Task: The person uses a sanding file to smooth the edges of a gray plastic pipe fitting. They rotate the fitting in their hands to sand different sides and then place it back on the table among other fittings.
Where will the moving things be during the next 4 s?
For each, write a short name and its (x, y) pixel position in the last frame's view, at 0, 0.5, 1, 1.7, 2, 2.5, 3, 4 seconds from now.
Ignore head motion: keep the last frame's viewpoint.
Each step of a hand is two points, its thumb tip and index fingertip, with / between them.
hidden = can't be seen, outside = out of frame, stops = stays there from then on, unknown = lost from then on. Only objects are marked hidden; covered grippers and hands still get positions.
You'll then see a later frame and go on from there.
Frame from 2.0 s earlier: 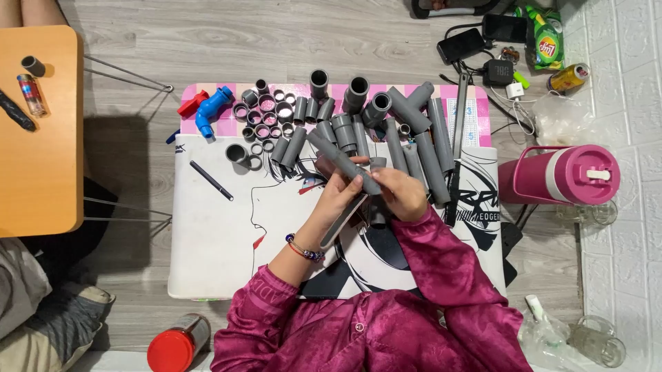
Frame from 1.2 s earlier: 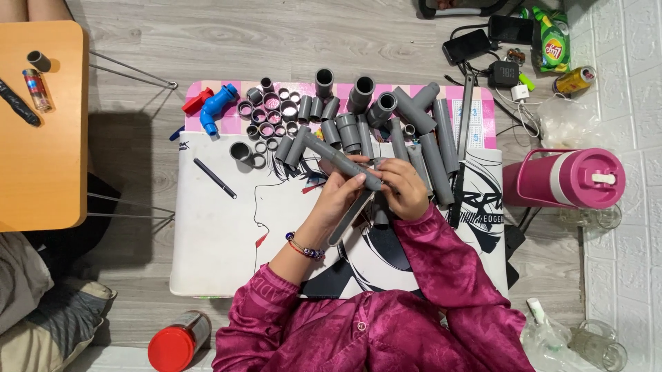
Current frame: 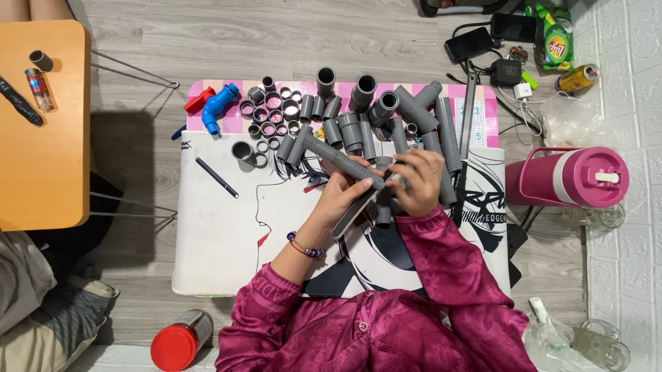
long dark sanding file: (362, 205) (362, 206) (350, 216) (373, 205) (381, 194) (368, 195) (365, 195) (360, 199)
left hand: (369, 183)/(366, 165) (369, 183)/(366, 165) (368, 180)/(365, 163) (369, 179)/(363, 163) (365, 177)/(362, 164) (362, 180)/(356, 162) (354, 179)/(351, 162) (357, 181)/(355, 167)
right hand: (384, 183)/(387, 165) (385, 181)/(390, 166) (372, 186)/(383, 168) (389, 179)/(394, 162) (400, 166)/(406, 155) (388, 177)/(393, 169) (379, 178)/(386, 169) (372, 178)/(374, 170)

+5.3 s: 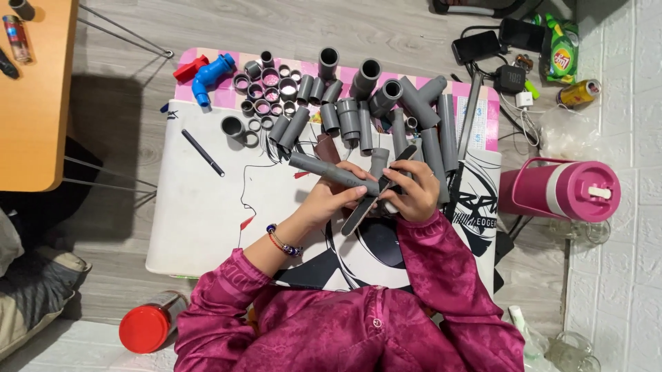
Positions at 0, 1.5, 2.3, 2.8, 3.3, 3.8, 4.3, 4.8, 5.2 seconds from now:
gray plastic pipe fitting: (334, 174) (335, 175) (327, 171) (333, 180) (332, 178) (334, 169) (336, 172) (330, 172) (313, 164)
long dark sanding file: (379, 190) (389, 182) (383, 190) (388, 189) (391, 184) (395, 178) (398, 175) (404, 171) (453, 160)
left hand: (362, 188)/(362, 177) (368, 187)/(367, 175) (364, 187)/(358, 174) (370, 197)/(360, 182) (369, 192)/(359, 176) (361, 179)/(360, 168) (366, 185)/(360, 171) (364, 182)/(356, 170) (349, 174)/(337, 152)
right hand: (376, 191)/(383, 169) (385, 188)/(395, 165) (372, 196)/(392, 183) (366, 204)/(394, 180) (370, 196)/(387, 177) (376, 191)/(391, 170) (381, 185)/(394, 169) (381, 181)/(395, 171) (436, 160)/(456, 154)

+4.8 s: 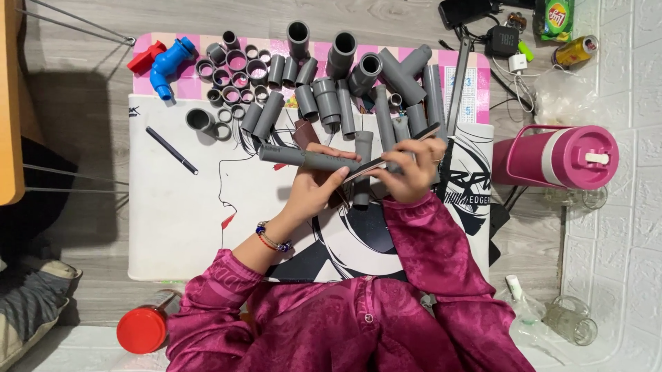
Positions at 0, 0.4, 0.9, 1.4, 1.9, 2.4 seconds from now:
gray plastic pipe fitting: (309, 160) (290, 153) (317, 140) (323, 134) stops
long dark sanding file: (390, 154) (442, 138) (393, 151) (383, 158) (398, 152) (377, 164)
left hand: (348, 169)/(338, 156) (330, 162)/(315, 138) (339, 168)/(329, 124) (340, 170)/(314, 118) (341, 171)/(316, 119) (336, 167)/(310, 117)
right hand: (366, 165)/(381, 154) (423, 140)/(446, 130) (375, 166)/(390, 144) (365, 173)/(375, 150) (379, 167)/(389, 147) (359, 177)/(368, 159)

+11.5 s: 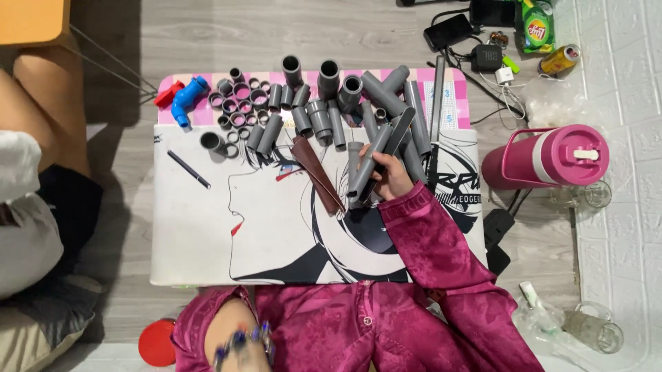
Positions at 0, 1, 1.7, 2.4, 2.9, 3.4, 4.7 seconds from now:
gray plastic pipe fitting: (369, 161) (367, 158) (365, 159) (293, 111) (307, 113) (313, 121) (308, 127)
long dark sanding file: (389, 151) (390, 150) (389, 153) (410, 138) (367, 152) (354, 156) (349, 154)
right hand: (374, 154)/(360, 154) (372, 161)/(361, 153) (377, 170)/(367, 152) (411, 146)/(386, 151) (351, 164)/(344, 159) (349, 152)/(351, 148) (347, 148)/(346, 150)

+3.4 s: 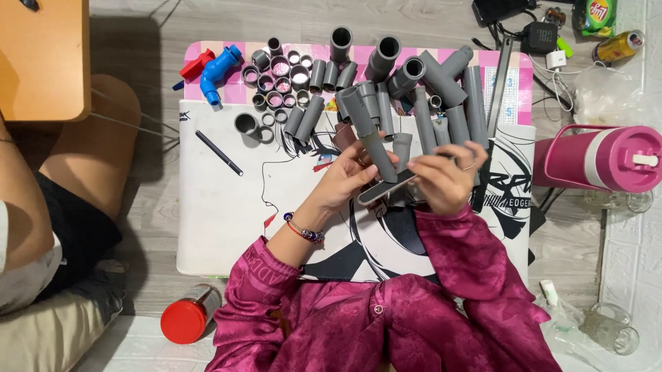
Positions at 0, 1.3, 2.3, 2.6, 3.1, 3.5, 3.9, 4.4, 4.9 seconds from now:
gray plastic pipe fitting: (368, 134) (362, 140) (367, 155) stops
long dark sanding file: (412, 176) (407, 175) (407, 179) (424, 174) (416, 172) (423, 166) (422, 166) (416, 176) (411, 180)
left hand: (376, 170)/(381, 133) (377, 174)/(375, 136) (385, 174)/(386, 150) (386, 170)/(383, 150) stops
right hand: (407, 173)/(407, 166) (407, 169)/(403, 170) (404, 182)/(406, 168) (407, 179)/(421, 164) (408, 168)/(417, 162) (409, 163)/(422, 157) (410, 165)/(421, 160) (417, 175)/(418, 164) (413, 178)/(435, 159)

